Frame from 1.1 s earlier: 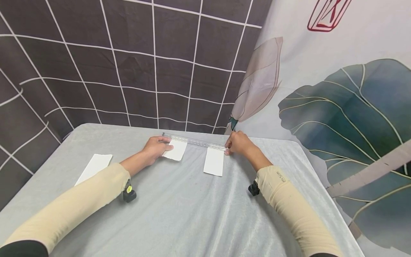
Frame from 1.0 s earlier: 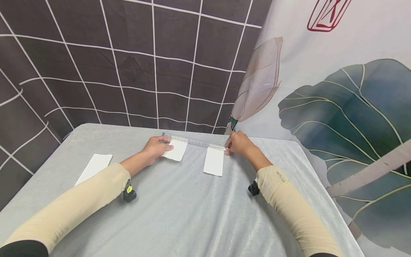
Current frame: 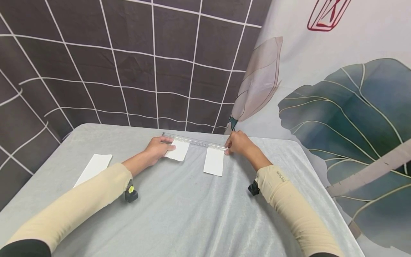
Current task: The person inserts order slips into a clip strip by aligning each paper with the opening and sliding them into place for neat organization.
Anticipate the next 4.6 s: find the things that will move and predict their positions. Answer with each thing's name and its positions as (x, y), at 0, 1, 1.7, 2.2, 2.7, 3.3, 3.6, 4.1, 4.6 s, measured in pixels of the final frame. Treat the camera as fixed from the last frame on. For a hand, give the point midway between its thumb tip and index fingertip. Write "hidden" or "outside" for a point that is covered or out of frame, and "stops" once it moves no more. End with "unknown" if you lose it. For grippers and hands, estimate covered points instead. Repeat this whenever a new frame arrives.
white paper order slip: (178, 149) (181, 150) (182, 151) (184, 152) (186, 152) (187, 153) (188, 153) stops
left hand: (176, 146) (179, 146) (181, 146) (183, 147) (185, 147) (186, 147) stops

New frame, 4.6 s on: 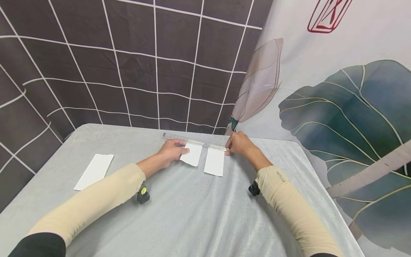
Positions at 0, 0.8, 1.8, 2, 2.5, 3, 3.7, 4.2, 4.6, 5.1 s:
left hand: (190, 148) (193, 148) (194, 149) (194, 149) (194, 149) (192, 151) (184, 156) (174, 156) (171, 156) (167, 157)

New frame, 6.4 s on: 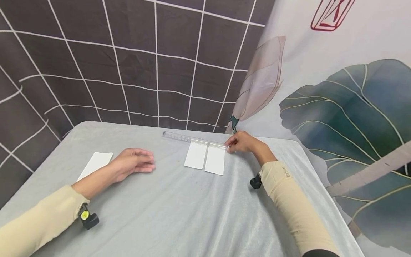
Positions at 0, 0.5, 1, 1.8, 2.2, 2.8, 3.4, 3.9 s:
left hand: (154, 158) (150, 158) (147, 158) (137, 156) (134, 156) (132, 155) (125, 154) (117, 153)

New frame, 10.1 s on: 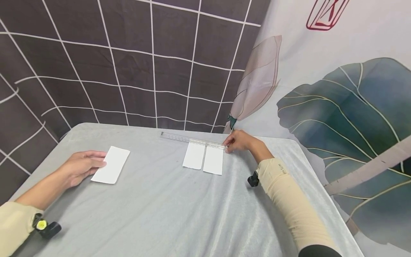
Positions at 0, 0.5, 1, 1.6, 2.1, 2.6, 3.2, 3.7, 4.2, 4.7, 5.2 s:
white paper order slip: (111, 165) (115, 165) (119, 164) (123, 162) (126, 160) (128, 158) (136, 155) (138, 153) (140, 153) (143, 151) (145, 150)
left hand: (110, 161) (114, 160) (118, 159) (120, 157) (122, 155) (125, 152) (132, 150) (135, 148) (137, 147) (140, 146) (141, 145)

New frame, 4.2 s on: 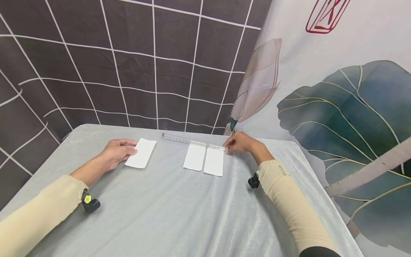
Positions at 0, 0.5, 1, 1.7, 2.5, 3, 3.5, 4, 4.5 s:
white paper order slip: (141, 153) (144, 152) (146, 151) (149, 150) (150, 149) (153, 149) stops
left hand: (138, 148) (141, 147) (142, 146) (146, 145) (147, 145) (149, 144) (150, 144) stops

